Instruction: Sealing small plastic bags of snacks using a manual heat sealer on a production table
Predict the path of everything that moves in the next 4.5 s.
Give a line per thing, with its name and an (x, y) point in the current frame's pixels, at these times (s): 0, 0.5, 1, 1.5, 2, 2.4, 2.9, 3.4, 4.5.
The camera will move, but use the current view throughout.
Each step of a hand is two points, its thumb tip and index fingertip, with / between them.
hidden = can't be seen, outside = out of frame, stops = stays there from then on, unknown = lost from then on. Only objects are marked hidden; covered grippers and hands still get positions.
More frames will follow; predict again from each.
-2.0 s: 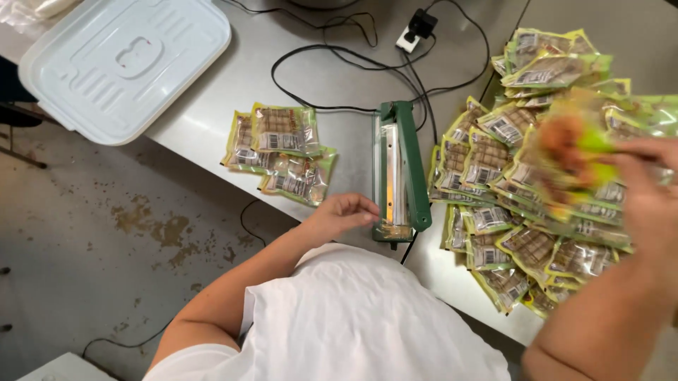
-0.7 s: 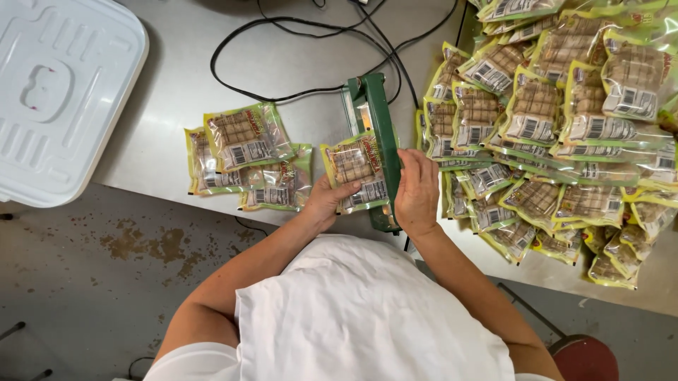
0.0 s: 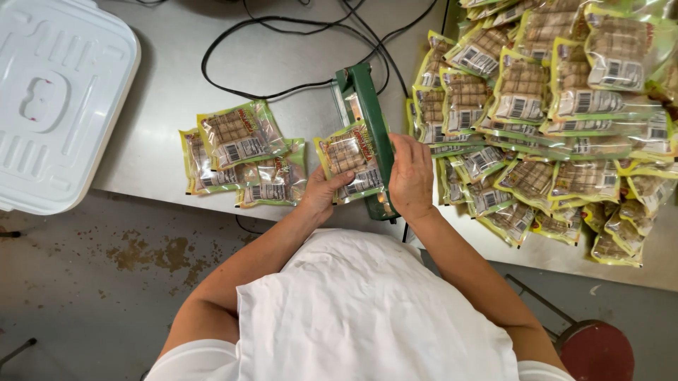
yellow-green snack bag: (351, 162) (296, 160) (257, 149) (256, 145) (252, 154) stops
yellow-green snack bag: (621, 49) (621, 49) (635, 43) (621, 48) (634, 34) (348, 156) (359, 167) (353, 165) (347, 163)
left hand: (356, 174)/(346, 161) (301, 181)/(285, 153) (276, 179)/(262, 157) (294, 182)/(292, 167) (341, 194)/(345, 182) (330, 176)/(330, 164) (359, 178)/(349, 164) (354, 173)/(345, 160) (340, 178)/(328, 161)
right hand: (398, 152)/(391, 132) (483, 133)/(485, 125) (611, 68)/(632, 69) (649, 66)/(659, 90) outside (402, 178)/(411, 175) (404, 145)/(399, 141) (403, 157)/(392, 142) (418, 150)/(413, 136)

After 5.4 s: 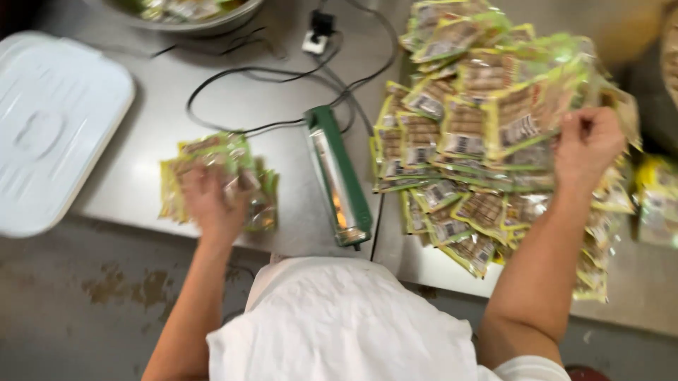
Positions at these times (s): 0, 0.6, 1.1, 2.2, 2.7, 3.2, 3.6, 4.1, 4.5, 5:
yellow-green snack bag: (217, 169) (205, 189) (205, 189) (205, 189) (205, 189) hidden hidden hidden hidden hidden
yellow-green snack bag: (533, 111) (303, 195) (321, 198) (318, 197) (312, 203) (218, 172) (217, 172) (219, 179) stops
yellow-green snack bag: hidden (521, 142) (521, 142) (521, 142) (521, 142) (524, 137) (530, 117) (305, 193) (316, 202) (319, 195)
left hand: (241, 185)/(220, 164) (286, 211)/(287, 199) (317, 201)/(313, 194) (315, 199)/(311, 192) (295, 212)/(291, 202) (226, 198)/(175, 161) (272, 205)/(268, 184) (297, 212)/(296, 199) (322, 214)/(319, 200) (324, 206)/(320, 194)
right hand: (572, 113)/(573, 118) (362, 184)/(365, 179) (354, 182)/(350, 172) (359, 187)/(346, 173) (466, 146)/(467, 145) (556, 157)/(565, 151) (545, 118)/(550, 116) (350, 185)/(357, 175) (352, 178)/(347, 169) (365, 189)/(353, 174)

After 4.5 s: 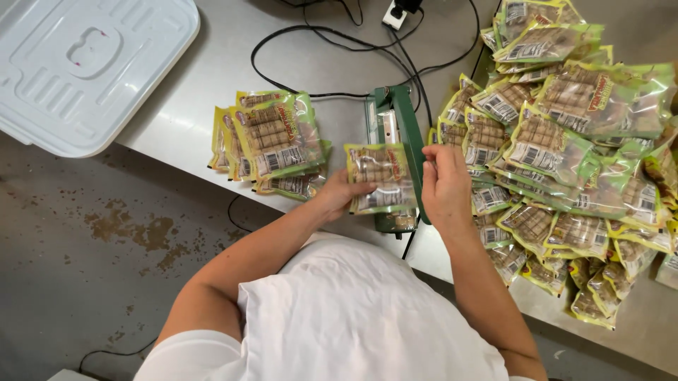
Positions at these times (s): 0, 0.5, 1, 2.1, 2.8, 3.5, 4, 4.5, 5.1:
yellow-green snack bag: (379, 178) (372, 172) (373, 169) (298, 143) (288, 104) stops
yellow-green snack bag: (548, 146) (548, 146) (548, 146) (548, 146) (550, 146) (563, 147) (371, 177) (384, 180) (383, 173)
left hand: (379, 191)/(375, 176) (375, 183)/(371, 171) (375, 182)/(374, 170) (287, 158)/(250, 101) (296, 150)/(306, 127) (394, 191)/(394, 179) (354, 188)/(354, 175) (373, 189)/(372, 176) (379, 183)/(377, 165)
right hand: (429, 162)/(426, 151) (428, 175)/(419, 157) (429, 171)/(420, 153) (480, 177)/(486, 165) (571, 173)/(586, 174) (583, 145)/(589, 154) (466, 165)/(467, 164) (433, 157)/(430, 152) (419, 135)/(418, 138)

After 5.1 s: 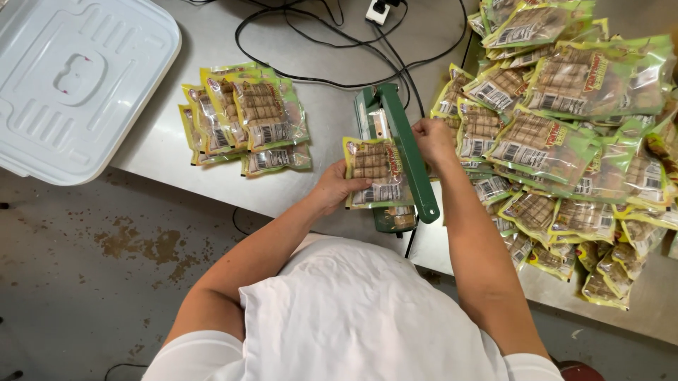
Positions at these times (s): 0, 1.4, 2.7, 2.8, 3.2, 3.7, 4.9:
yellow-green snack bag: (378, 173) (368, 170) (307, 187) stops
yellow-green snack bag: (543, 148) (543, 148) (543, 143) (539, 140) (534, 149) (511, 132) (368, 176)
left hand: (374, 184)/(371, 166) (370, 180)/(366, 167) (291, 197)/(270, 170) (289, 192)/(282, 173) (302, 200)/(301, 185) (360, 205)/(361, 193) (374, 184)/(370, 174)
right hand: (412, 130)/(411, 134) (420, 173)/(412, 156) (552, 172)/(554, 178) (555, 168)/(560, 170) (575, 135)/(580, 146) (552, 130)/(555, 141) (422, 176)/(415, 159)

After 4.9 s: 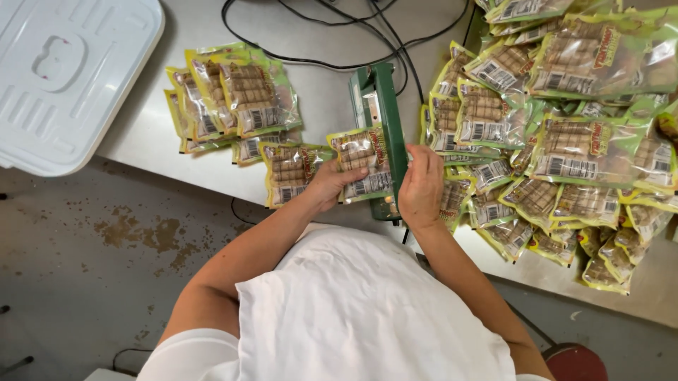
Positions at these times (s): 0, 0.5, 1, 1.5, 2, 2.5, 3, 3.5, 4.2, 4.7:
yellow-green snack bag: (362, 163) (359, 164) (360, 162) (313, 170) (291, 162) stops
yellow-green snack bag: (453, 199) (453, 199) (453, 199) (453, 199) (476, 226) (394, 225) (369, 161) (360, 161) (362, 159) (354, 158)
left hand: (368, 172)/(364, 161) (366, 170)/(362, 163) (364, 172)/(356, 160) (325, 183)/(298, 161) (343, 212)/(342, 193) (386, 239)/(389, 222) (371, 171)/(362, 157) (370, 171)/(361, 160) (370, 171)/(364, 159) (357, 173)/(348, 157)
right hand: (416, 163)/(410, 144) (415, 160)/(402, 140) (414, 161)/(402, 142) (466, 215)/(471, 210) (487, 225)/(487, 225) (435, 204)/(438, 206) (420, 150)/(417, 145) (417, 163)/(409, 150) (418, 164)/(407, 149) (508, 137)/(518, 133)

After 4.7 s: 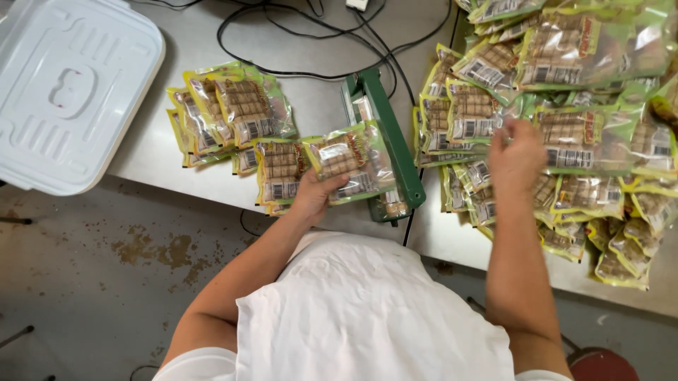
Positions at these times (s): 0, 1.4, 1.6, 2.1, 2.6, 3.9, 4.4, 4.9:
yellow-green snack bag: (349, 162) (274, 151) (273, 151) (276, 157) stops
yellow-green snack bag: (480, 112) (482, 115) (481, 111) (484, 134) (356, 183) (353, 159) (353, 163) (239, 108)
left hand: (350, 176)/(341, 162) (302, 185)/(301, 176) (305, 188)/(304, 180) (366, 224)/(372, 218) (344, 196)/(336, 186) (355, 167)/(346, 163) (348, 172)/(340, 167) (241, 131)/(178, 92)
right hand: (497, 132)/(506, 128) (505, 139)/(506, 143) (505, 130)/(507, 135) (529, 132)/(526, 107) (419, 151)/(419, 157) (395, 151)/(390, 133) (438, 129)/(433, 123) (474, 148)/(491, 162)

